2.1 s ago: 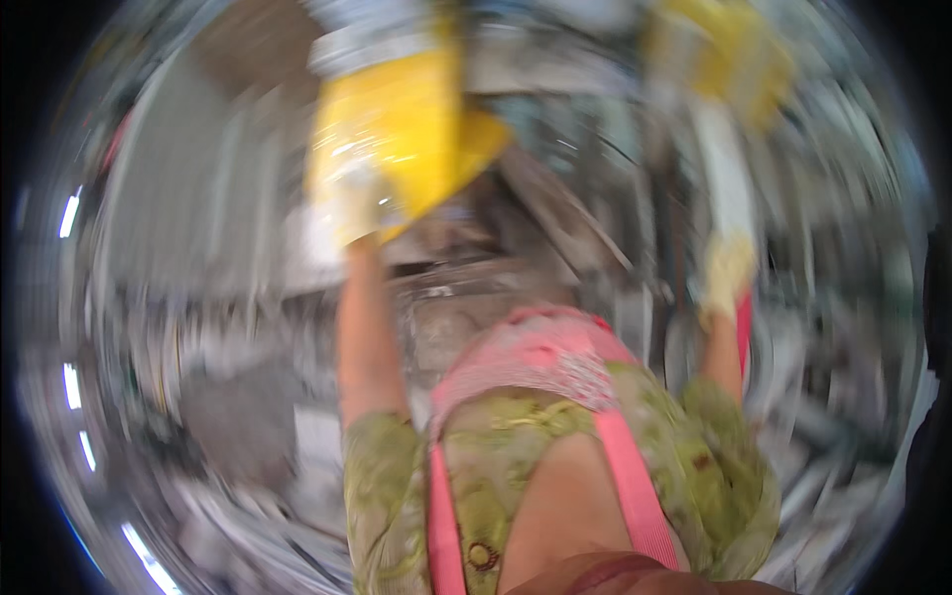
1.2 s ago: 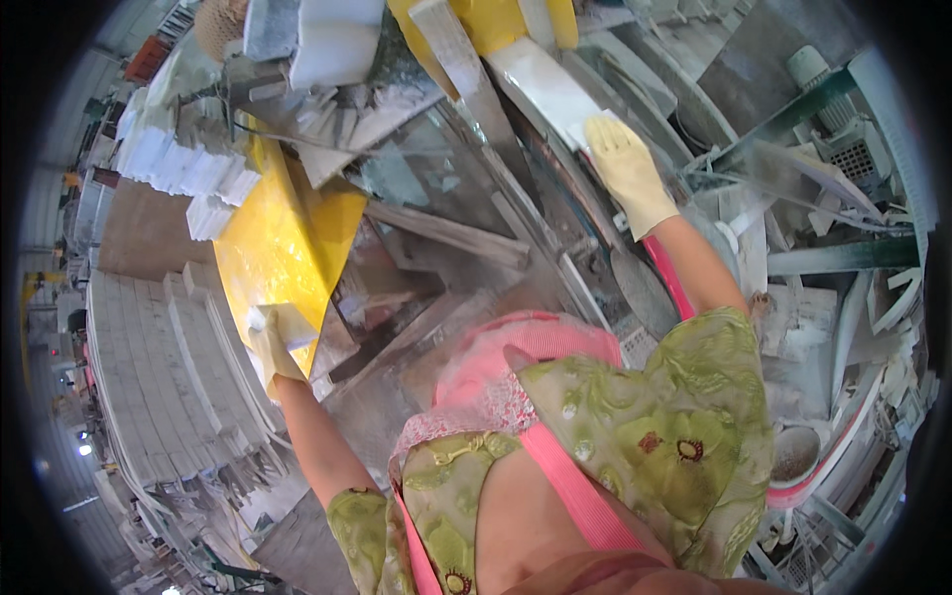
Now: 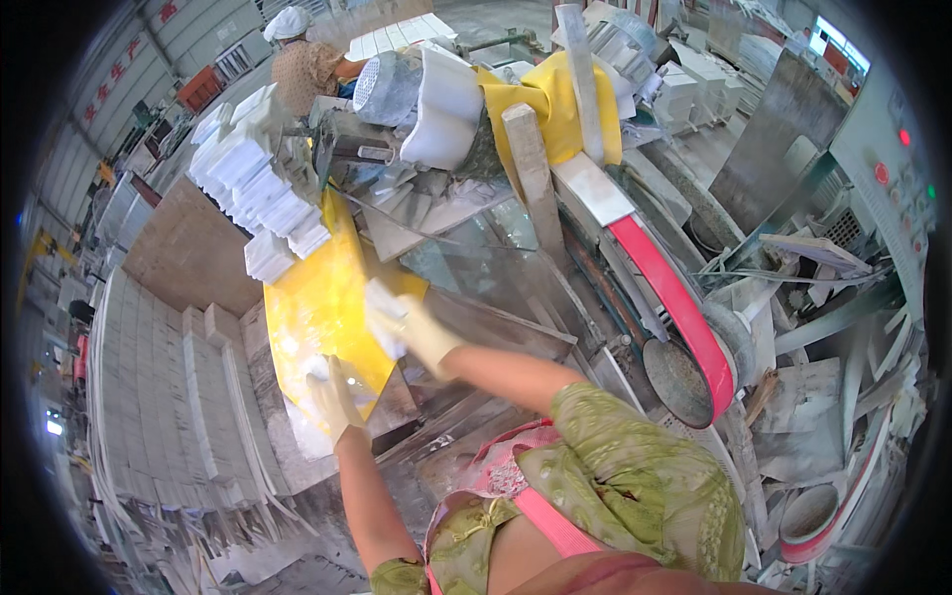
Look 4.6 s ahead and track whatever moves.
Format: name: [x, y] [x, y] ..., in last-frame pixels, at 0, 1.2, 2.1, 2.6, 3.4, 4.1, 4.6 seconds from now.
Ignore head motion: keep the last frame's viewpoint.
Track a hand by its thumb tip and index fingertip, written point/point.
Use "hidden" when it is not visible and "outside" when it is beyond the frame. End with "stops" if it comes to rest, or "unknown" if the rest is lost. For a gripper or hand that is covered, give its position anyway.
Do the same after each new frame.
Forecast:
right hand: [375, 318]/[371, 321] [597, 295]/[603, 295] [589, 299]/[602, 298] [588, 298]/[599, 297] [592, 300]/[602, 302] stops

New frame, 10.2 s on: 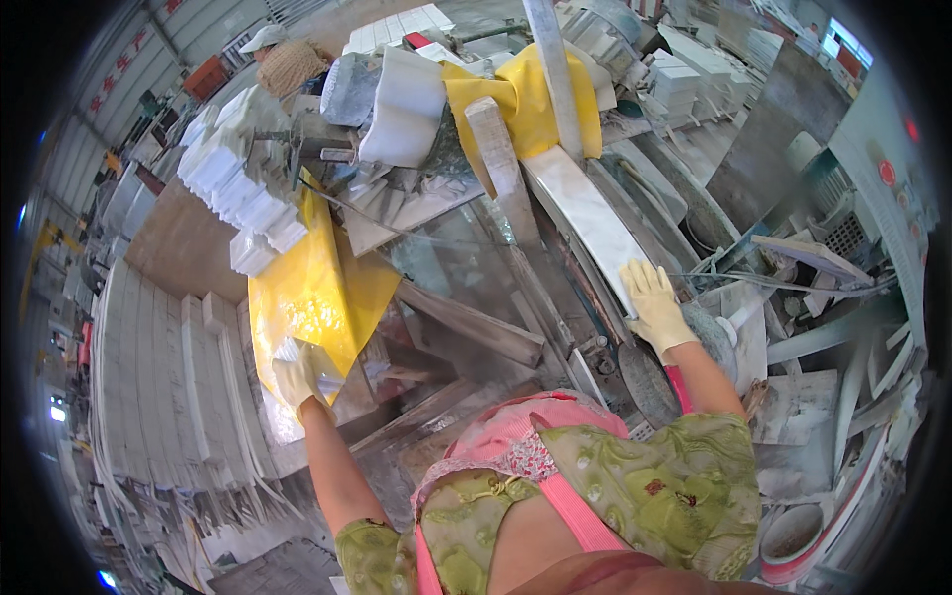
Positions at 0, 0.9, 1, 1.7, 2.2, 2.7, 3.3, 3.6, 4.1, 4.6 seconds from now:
small bunch of white marble tiles: [631, 274] [578, 237] [578, 237] [296, 343] hidden hidden hidden hidden hidden hidden
small bunch of white marble tiles: hidden hidden hidden [593, 225] [593, 225] [597, 217] [600, 223] [613, 257] [619, 263] [610, 257]
right hand: [632, 314]/[625, 268] [616, 261]/[601, 230] [614, 260]/[603, 229] [318, 349]/[321, 326] [363, 340]/[354, 316] [565, 206]/[584, 188] [554, 201]/[567, 177] [580, 238]/[589, 213] [641, 317]/[624, 272] [623, 270]/[611, 243]

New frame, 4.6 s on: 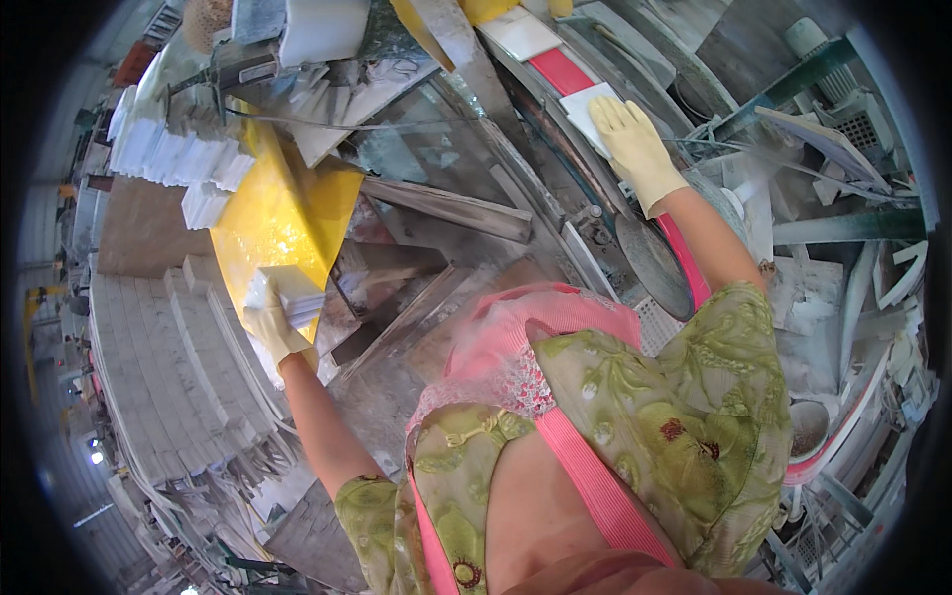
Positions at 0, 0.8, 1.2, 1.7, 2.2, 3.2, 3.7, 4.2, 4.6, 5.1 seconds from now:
stack of white marble tiles: [284, 296] [282, 298] [283, 298] [285, 294] [284, 297] [287, 293] [280, 326] [195, 251] [172, 202] [183, 187]
small bunch of white marble tiles: [597, 119] [415, 138] [285, 259] hidden hidden hidden hidden hidden hidden hidden
left hand: [275, 275]/[261, 282] [285, 268]/[267, 298] [286, 276]/[270, 293] [274, 298]/[266, 308] [279, 295]/[257, 314] [296, 283]/[272, 313] [262, 330]/[279, 316] [189, 254]/[210, 246] [162, 198]/[187, 189] [172, 189]/[196, 186]
right hand: [613, 134]/[596, 104] [435, 113]/[435, 106] [292, 270]/[297, 254] [323, 314]/[302, 256] [328, 309]/[270, 255] [330, 312]/[278, 258] [294, 304]/[290, 286] [223, 245]/[204, 235] [170, 186]/[188, 172] [273, 254]/[267, 227]

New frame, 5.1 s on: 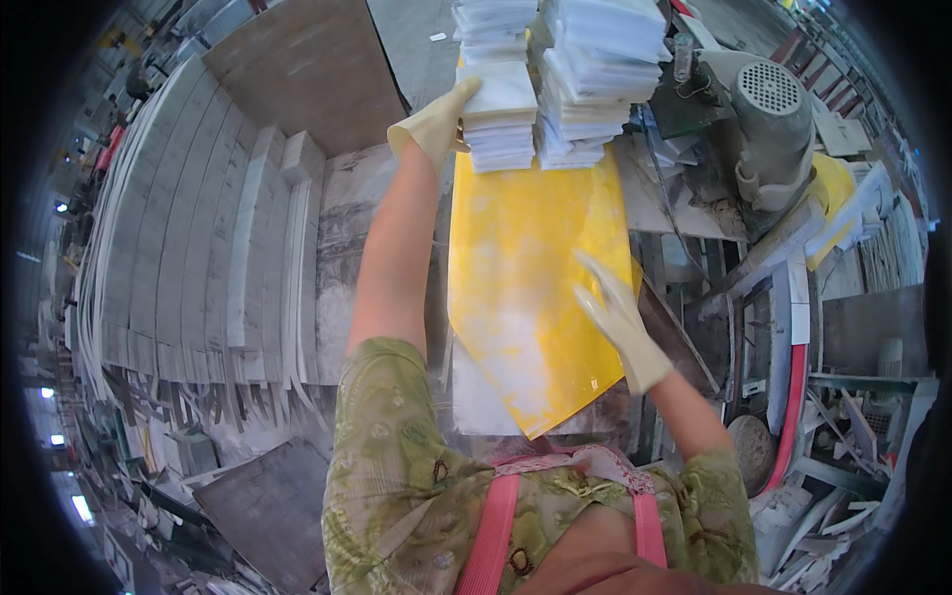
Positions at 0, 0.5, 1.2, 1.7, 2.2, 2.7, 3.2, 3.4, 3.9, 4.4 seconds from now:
left hand: [477, 79]/[478, 101] outside outside outside/[574, 7] [483, 278]/[486, 266] [545, 321]/[540, 296] [582, 353]/[577, 325] [571, 376]/[568, 351] [442, 491]/[436, 494] [450, 470]/[449, 462]
right hand: [574, 292]/[578, 255] [687, 264]/[701, 230] [635, 10]/[630, 25] [647, 7]/[632, 14] [669, 313]/[668, 294] [685, 373]/[683, 363] [708, 411]/[706, 402] [748, 421]/[753, 407] [762, 420]/[782, 407] [765, 423]/[784, 409]

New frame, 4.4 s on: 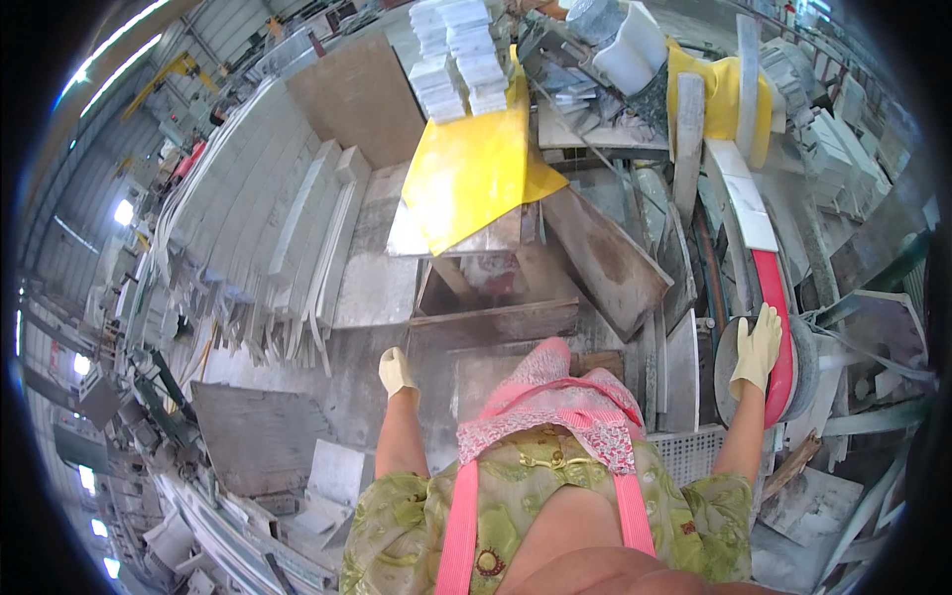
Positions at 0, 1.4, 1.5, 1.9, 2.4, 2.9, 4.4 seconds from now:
left hand: [395, 347]/[400, 349] [516, 209]/[515, 200] [516, 206]/[516, 198] [478, 214]/[474, 212] [388, 284]/[388, 285] [428, 225]/[428, 225] [446, 204]/[437, 199]
right hand: [746, 320]/[768, 302] [748, 347]/[773, 333] [750, 346]/[776, 330] [746, 342]/[773, 325] [748, 341]/[774, 325] [756, 349]/[777, 331] [669, 407]/[667, 408]

